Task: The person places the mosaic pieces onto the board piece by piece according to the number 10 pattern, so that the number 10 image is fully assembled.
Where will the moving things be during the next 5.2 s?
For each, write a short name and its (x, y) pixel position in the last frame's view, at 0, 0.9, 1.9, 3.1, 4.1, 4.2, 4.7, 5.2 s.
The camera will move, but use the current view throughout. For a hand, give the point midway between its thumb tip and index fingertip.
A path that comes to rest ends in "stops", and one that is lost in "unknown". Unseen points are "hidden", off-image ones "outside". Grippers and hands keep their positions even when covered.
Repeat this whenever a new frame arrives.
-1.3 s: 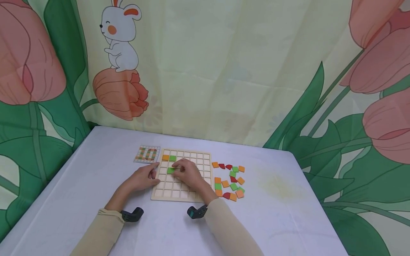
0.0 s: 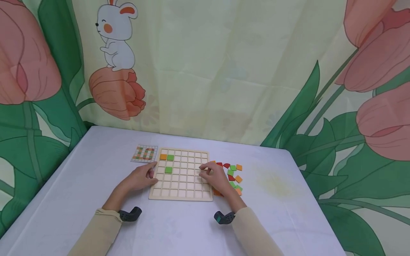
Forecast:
orange square tile: (223, 182) (223, 182) (222, 181) (204, 174) (184, 169) (183, 168) (176, 166) (172, 165)
right hand: (201, 172) (221, 180) (224, 184) (204, 175) (186, 169) (184, 169) (178, 168) (174, 166)

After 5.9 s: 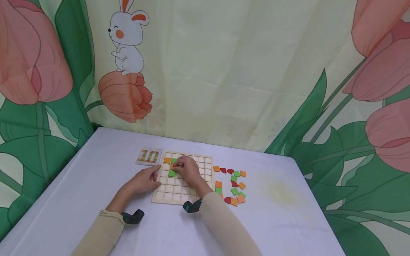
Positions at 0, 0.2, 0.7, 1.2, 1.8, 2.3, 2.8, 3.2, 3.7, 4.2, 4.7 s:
right hand: (174, 169) (173, 169) (176, 168) (184, 169) (196, 171) (207, 174) (216, 180) (219, 183) (222, 183) (222, 184) (212, 182)

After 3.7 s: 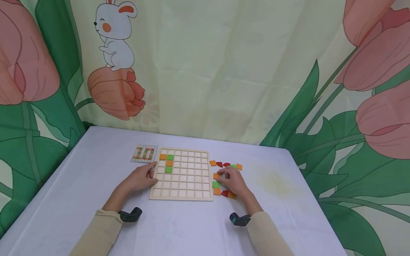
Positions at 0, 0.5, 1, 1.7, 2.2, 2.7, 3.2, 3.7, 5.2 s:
orange square tile: (217, 176) (217, 176) (208, 176) (187, 175) (173, 178) (169, 178) stops
right hand: (218, 177) (218, 178) (209, 177) (187, 177) (174, 179) (169, 179) (170, 179) (181, 179) (217, 185)

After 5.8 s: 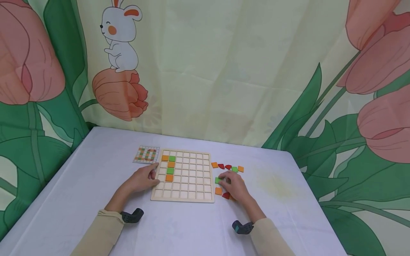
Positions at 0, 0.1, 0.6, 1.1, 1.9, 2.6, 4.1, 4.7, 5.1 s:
green square tile: (218, 181) (218, 181) (217, 180) (208, 180) (189, 183) (171, 185) (168, 185) stops
right hand: (219, 182) (219, 181) (218, 182) (210, 181) (190, 184) (173, 186) (181, 184) (193, 185) (202, 186)

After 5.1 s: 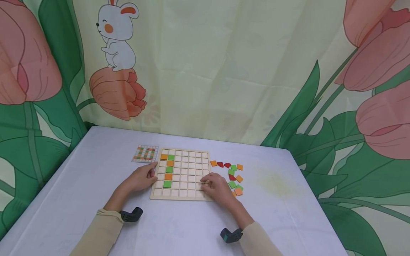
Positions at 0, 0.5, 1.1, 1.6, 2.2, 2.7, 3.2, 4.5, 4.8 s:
orange square tile: (218, 189) (218, 189) (218, 189) (213, 186) (196, 185) (178, 184) (170, 183) (159, 184) (159, 184)
right hand: (202, 185) (213, 188) (219, 190) (213, 188) (196, 186) (177, 185) (168, 185) (159, 186) (160, 185)

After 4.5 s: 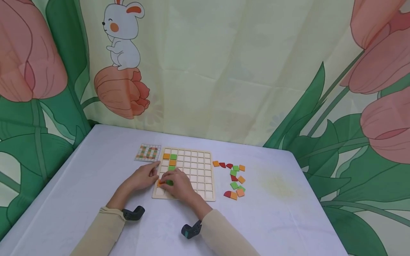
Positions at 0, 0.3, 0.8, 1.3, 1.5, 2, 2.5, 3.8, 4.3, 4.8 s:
right hand: (161, 185) (162, 184) (176, 178) (190, 174) (195, 173) (207, 170) (214, 165) (219, 165) (221, 166) (218, 169)

